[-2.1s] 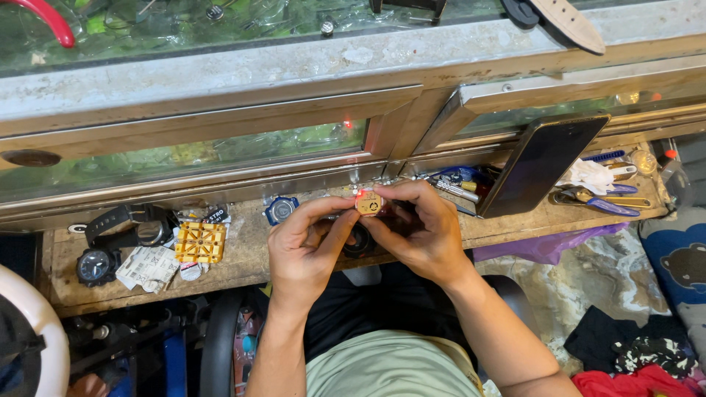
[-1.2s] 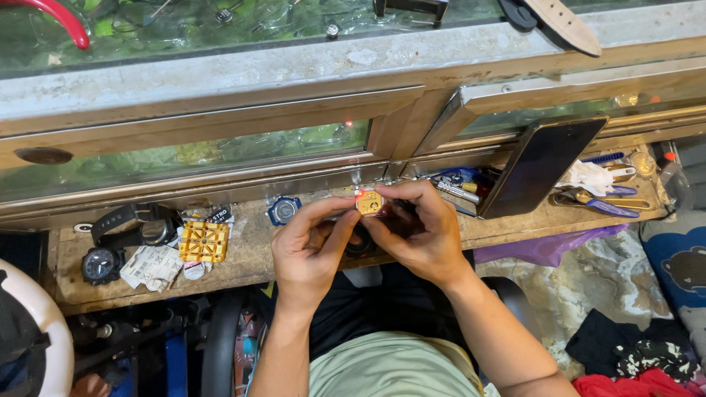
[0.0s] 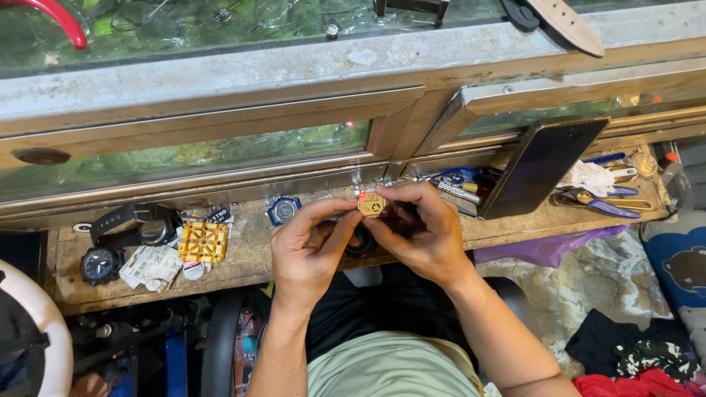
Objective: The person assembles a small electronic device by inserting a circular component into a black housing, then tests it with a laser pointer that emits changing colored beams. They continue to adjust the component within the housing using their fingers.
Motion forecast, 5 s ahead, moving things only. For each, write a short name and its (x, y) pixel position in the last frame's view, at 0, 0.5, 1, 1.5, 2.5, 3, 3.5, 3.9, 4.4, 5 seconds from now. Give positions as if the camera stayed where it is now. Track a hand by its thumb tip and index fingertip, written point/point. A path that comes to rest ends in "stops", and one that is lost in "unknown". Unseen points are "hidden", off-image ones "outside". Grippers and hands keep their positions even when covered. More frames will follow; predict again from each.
round watch module: (372, 204) (372, 205) (371, 204) (368, 202) (363, 201) (353, 210) (354, 213) (365, 220) (371, 224) (353, 243)
left hand: (359, 216)/(354, 202) (358, 217)/(353, 203) (355, 216)/(352, 202) (353, 216)/(345, 187) (371, 222)/(353, 188) (365, 226)/(345, 189) (365, 232)/(345, 189) (370, 238)/(358, 194) (376, 243)/(356, 191) (345, 264)/(315, 245)
right hand: (368, 220)/(380, 194) (368, 221)/(380, 193) (369, 220)/(381, 193) (367, 218)/(379, 191) (366, 216)/(360, 205) (365, 224)/(363, 205) (362, 223)/(360, 203) (370, 231)/(371, 211) (373, 237)/(375, 219) (356, 256)/(357, 237)

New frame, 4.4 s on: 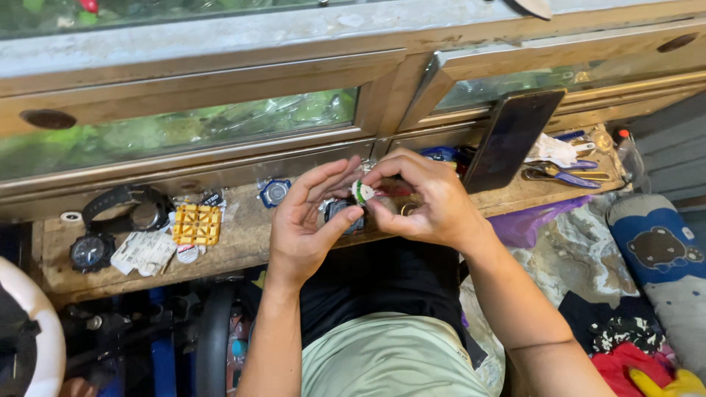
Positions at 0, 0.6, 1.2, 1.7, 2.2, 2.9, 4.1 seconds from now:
round watch module: (363, 192) (346, 213) (372, 198) (380, 200) (384, 200) (385, 203) (338, 219)
black watch case: (347, 216) (337, 217) (342, 216) (347, 221) (338, 229) (340, 221) (343, 219)
left hand: (367, 212)/(347, 163) (338, 235)/(310, 217) (356, 231)/(311, 208) (357, 230)/(314, 216) (366, 225)/(303, 235) (370, 234)/(304, 211) (347, 239)/(312, 215)
right hand: (366, 204)/(367, 188) (350, 226)/(349, 208) (377, 205)/(375, 192) (386, 207)/(385, 194) (390, 207)/(390, 194) (391, 212)/(394, 198) (343, 227)/(345, 213)

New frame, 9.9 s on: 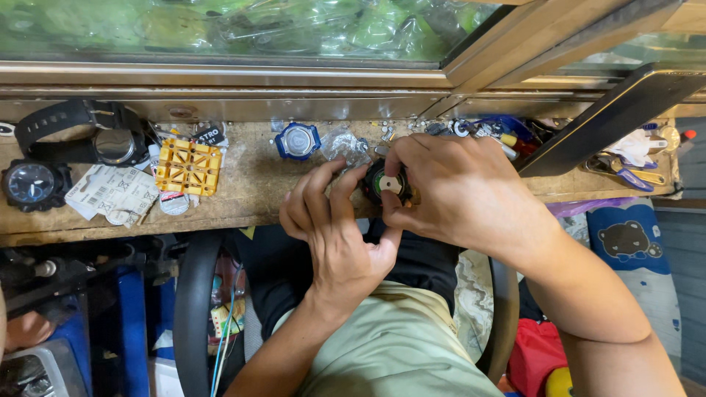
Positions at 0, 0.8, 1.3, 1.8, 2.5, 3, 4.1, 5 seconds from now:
round watch module: (389, 185) (388, 186) (389, 187) (407, 200) (376, 195) (383, 185) (394, 186) (388, 187)
black watch case: (385, 184) (385, 185) (387, 186) (405, 198) (373, 194) (381, 184) (393, 186) (387, 186)
round metal case back: (448, 192) (448, 192) (448, 192) (450, 191) (454, 189) (457, 190) (418, 183) (449, 172)
left hand: (389, 202)/(364, 173) (406, 205)/(362, 175) (406, 204)/(361, 185) (419, 236)/(380, 182) (372, 205)/(358, 173) (382, 195)/(369, 161) (409, 218)/(381, 161) (399, 217)/(394, 187)
right hand: (392, 190)/(400, 172) (392, 196)/(393, 175) (415, 188)/(412, 160) (416, 207)/(417, 194) (475, 193)/(467, 182) (455, 222)/(464, 179) (430, 180)/(430, 170) (456, 164)/(460, 161)

